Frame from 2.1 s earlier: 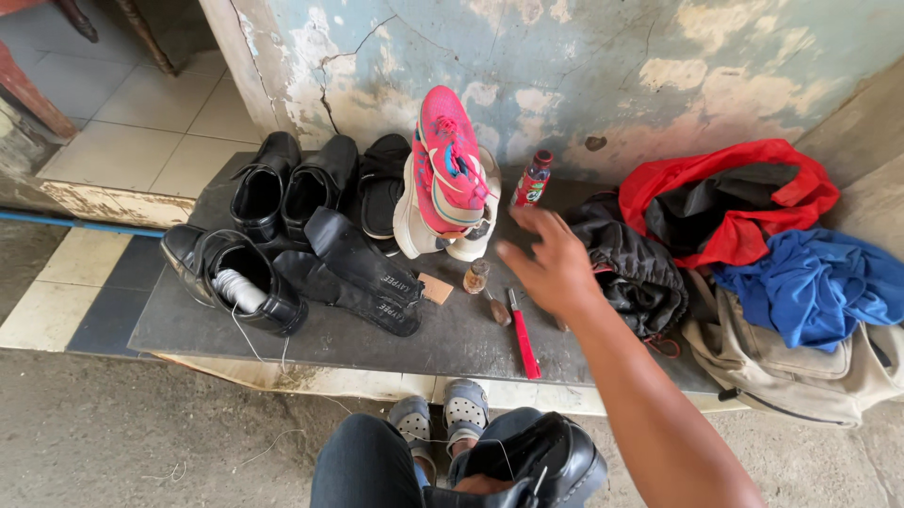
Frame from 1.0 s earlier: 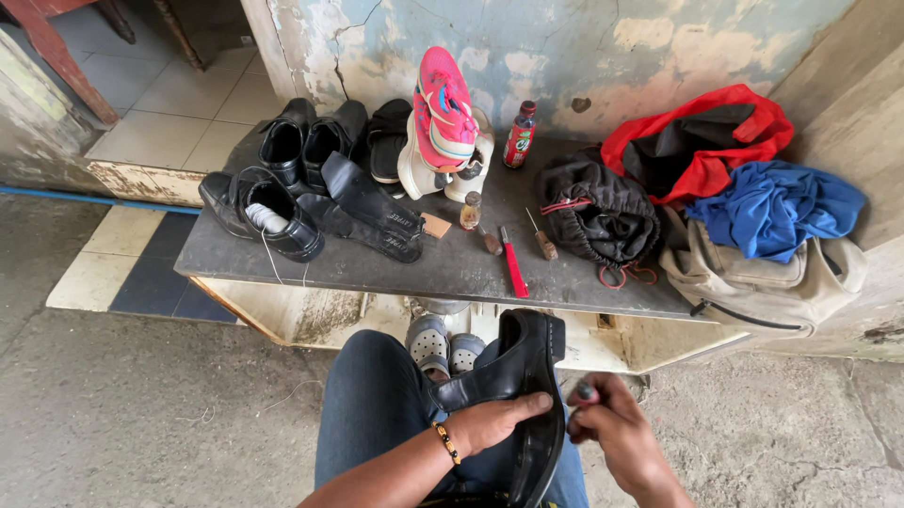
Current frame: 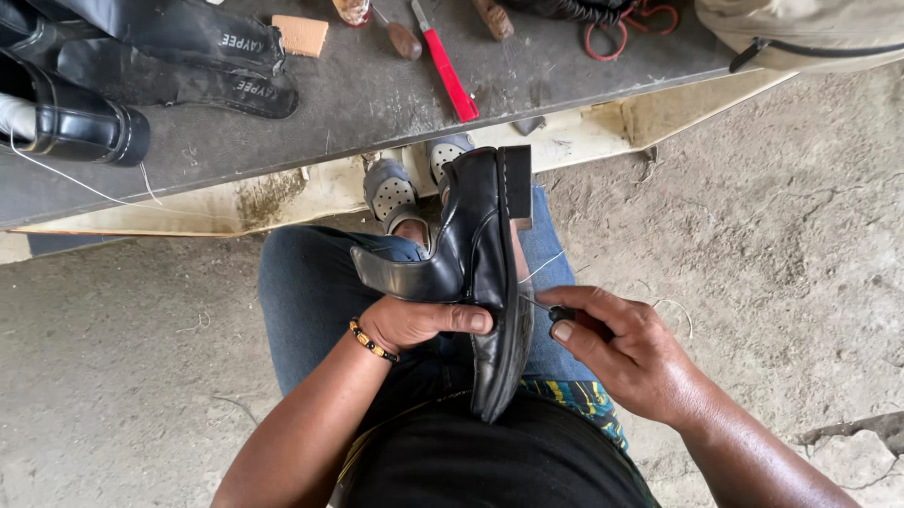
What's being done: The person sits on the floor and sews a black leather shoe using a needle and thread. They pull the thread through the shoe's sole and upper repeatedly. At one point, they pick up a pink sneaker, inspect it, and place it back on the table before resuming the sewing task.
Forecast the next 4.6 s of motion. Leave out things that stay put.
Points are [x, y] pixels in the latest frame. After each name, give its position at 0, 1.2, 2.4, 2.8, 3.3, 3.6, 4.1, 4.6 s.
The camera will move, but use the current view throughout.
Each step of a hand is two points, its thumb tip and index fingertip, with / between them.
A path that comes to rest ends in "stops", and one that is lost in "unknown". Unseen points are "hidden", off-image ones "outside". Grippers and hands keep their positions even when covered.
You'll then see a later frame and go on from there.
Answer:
black leather strap shoe: [487, 268] [494, 260] [512, 264] [500, 284] [509, 285] stops
sewing awl with dark red handle: [565, 315] [587, 306] [586, 275] [565, 294] [566, 295] [558, 295] [561, 296] [566, 296]
white sewing thread: [542, 267] [546, 263] [457, 246] [449, 246] [439, 245] hidden hidden hidden
left hand: [490, 329]/[507, 288] [528, 331]/[534, 319] [523, 324]/[531, 296] [456, 261]/[471, 246] [426, 245]/[431, 251] [420, 229]/[428, 236] [502, 298]/[496, 301] [492, 296]/[490, 300]
right hand: [562, 337]/[546, 308] [588, 321]/[598, 324] [572, 299]/[570, 285] [557, 313]/[554, 306] [564, 304]/[565, 311] [557, 309]/[569, 320] stops

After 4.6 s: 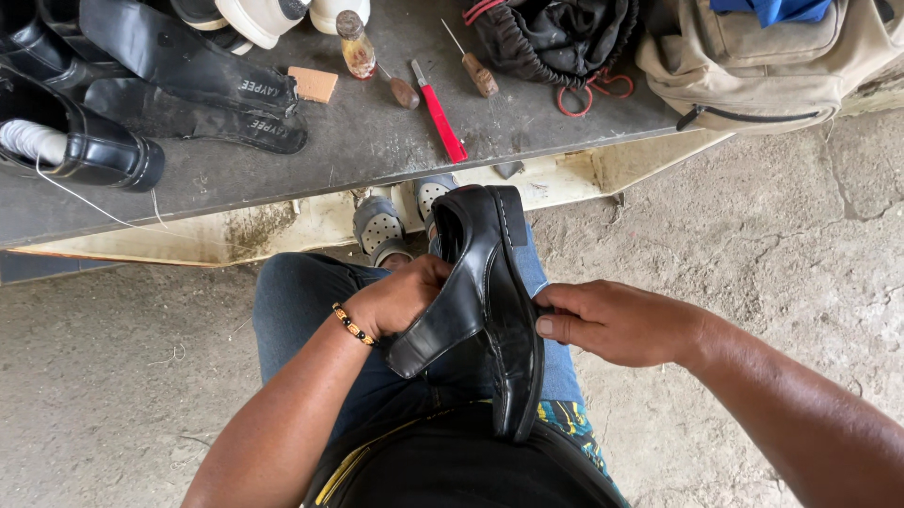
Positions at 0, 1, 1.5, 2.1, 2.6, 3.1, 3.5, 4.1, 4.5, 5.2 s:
black leather strap shoe: [494, 299] [472, 295] [475, 293] [476, 299] [465, 293] stops
sewing awl with dark red handle: [544, 310] [550, 319] [565, 318] [549, 324] [539, 312] [549, 304] [546, 303] [596, 316] [576, 314] [545, 310]
white sewing thread: hidden [530, 287] [530, 285] [531, 287] [528, 287] [527, 290] [521, 302] [544, 298] [632, 267] [634, 322]
left hand: [478, 312]/[476, 316] [405, 263]/[410, 252] [458, 289]/[464, 287] [470, 290]/[474, 277] [427, 263]/[426, 258] [443, 294]/[448, 286] [443, 296]/[451, 285] [442, 294]/[448, 280] [443, 294]/[456, 290] [453, 303]/[452, 297]
right hand: [539, 322]/[548, 337] [517, 349]/[529, 327] [557, 335]/[550, 313] [510, 335]/[530, 332] [522, 335]/[519, 320] [545, 318]/[535, 298] [543, 317]/[533, 299] [604, 322]/[581, 325] unknown

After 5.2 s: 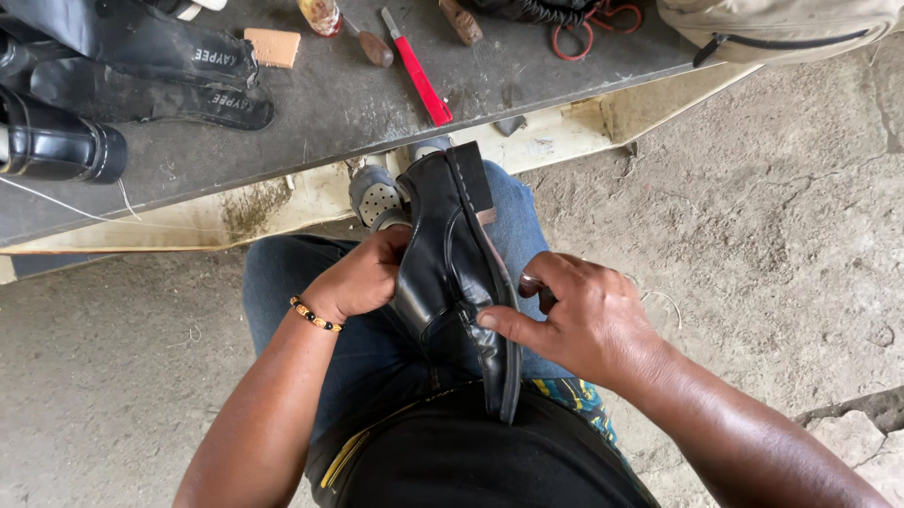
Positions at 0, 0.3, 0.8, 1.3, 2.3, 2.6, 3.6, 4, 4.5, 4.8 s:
black leather strap shoe: [460, 268] [459, 268] [483, 267] [451, 270] [467, 266] [471, 268] [491, 262] [490, 265] [498, 260] [494, 268]
sewing awl with dark red handle: [541, 289] [528, 298] [560, 298] [544, 322] [568, 318] [559, 321] [565, 289] [552, 289] [550, 286] [554, 298]
white sewing thread: [643, 294] [649, 295] [594, 287] [520, 276] [530, 279] [529, 282] [426, 256] [406, 245] [459, 258] [491, 266]
left hand: [446, 283]/[445, 276] [404, 262]/[391, 276] [461, 360]/[482, 297] [463, 331]/[487, 223] [504, 340]/[494, 225] [511, 343]/[502, 233] [496, 335]/[488, 247] [405, 265]/[407, 254] [467, 256]/[480, 246] [475, 299]/[485, 284]
right hand: [490, 321]/[533, 293] [494, 319]/[529, 315] [543, 311]/[546, 300] [546, 339]/[515, 308] [564, 334]/[570, 338] [563, 329]/[570, 335] [558, 306]/[555, 290] [550, 301]/[541, 298] [549, 300]/[551, 300] [546, 314]/[573, 328]

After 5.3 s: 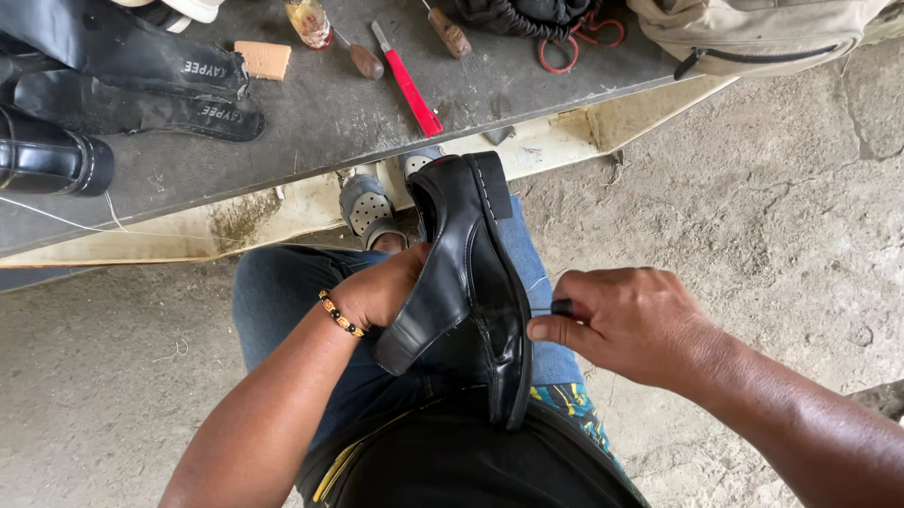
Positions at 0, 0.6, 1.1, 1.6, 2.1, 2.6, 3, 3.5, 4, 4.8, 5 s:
black leather strap shoe: [477, 279] [464, 278] stops
sewing awl with dark red handle: [564, 308] [573, 309] [559, 296] [559, 298] [568, 309] [564, 312] [567, 314] [588, 321] [613, 330] [549, 317] [551, 316]
white sewing thread: [538, 286] [551, 289] [528, 288] [527, 297] [534, 300] [532, 305] [534, 303] [548, 286] [542, 301] [646, 298] [644, 302]
left hand: [456, 309]/[464, 296] [446, 285]/[451, 255] [418, 254]/[424, 238] [437, 291]/[444, 273] [436, 292]/[440, 273] [438, 293]/[441, 270] [440, 294]/[440, 270] [439, 294]/[442, 284] [436, 292]/[441, 295] [399, 276]/[390, 273] [438, 308]/[443, 277]
right hand: [534, 333]/[571, 324] [542, 351]/[551, 325] [550, 315]/[544, 286] [550, 315]/[541, 288] [558, 321]/[546, 299] [557, 327]/[545, 305] [560, 330]/[548, 308] [851, 293]/[808, 305] [598, 353]/[597, 327] [501, 345]/[528, 328] [507, 348]/[526, 323]

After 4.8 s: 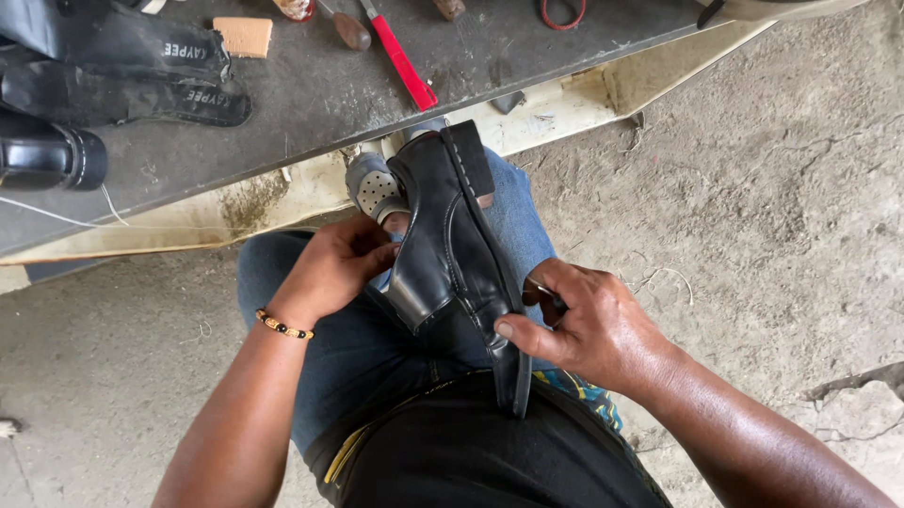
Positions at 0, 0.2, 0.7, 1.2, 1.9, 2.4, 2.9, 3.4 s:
sewing awl with dark red handle: [557, 301] [559, 299] [662, 280] [562, 316] [581, 320] [576, 320] [573, 318] [563, 319]
white sewing thread: [664, 277] [660, 283] [553, 272] [530, 272] [535, 278] [533, 280] stops
left hand: [401, 260]/[393, 257] [440, 294]/[444, 260] [477, 335]/[498, 278] [472, 332]/[496, 259] [513, 349]/[507, 218] [523, 353]/[537, 288] [522, 354]/[530, 307] [520, 355]/[532, 308]
right hand: [505, 331]/[534, 312] [512, 334]/[533, 306] [653, 289]/[628, 257] [558, 337]/[561, 322] [585, 336]/[592, 337] [578, 331]/[592, 337] [575, 327]/[582, 338] [567, 328]/[575, 337]

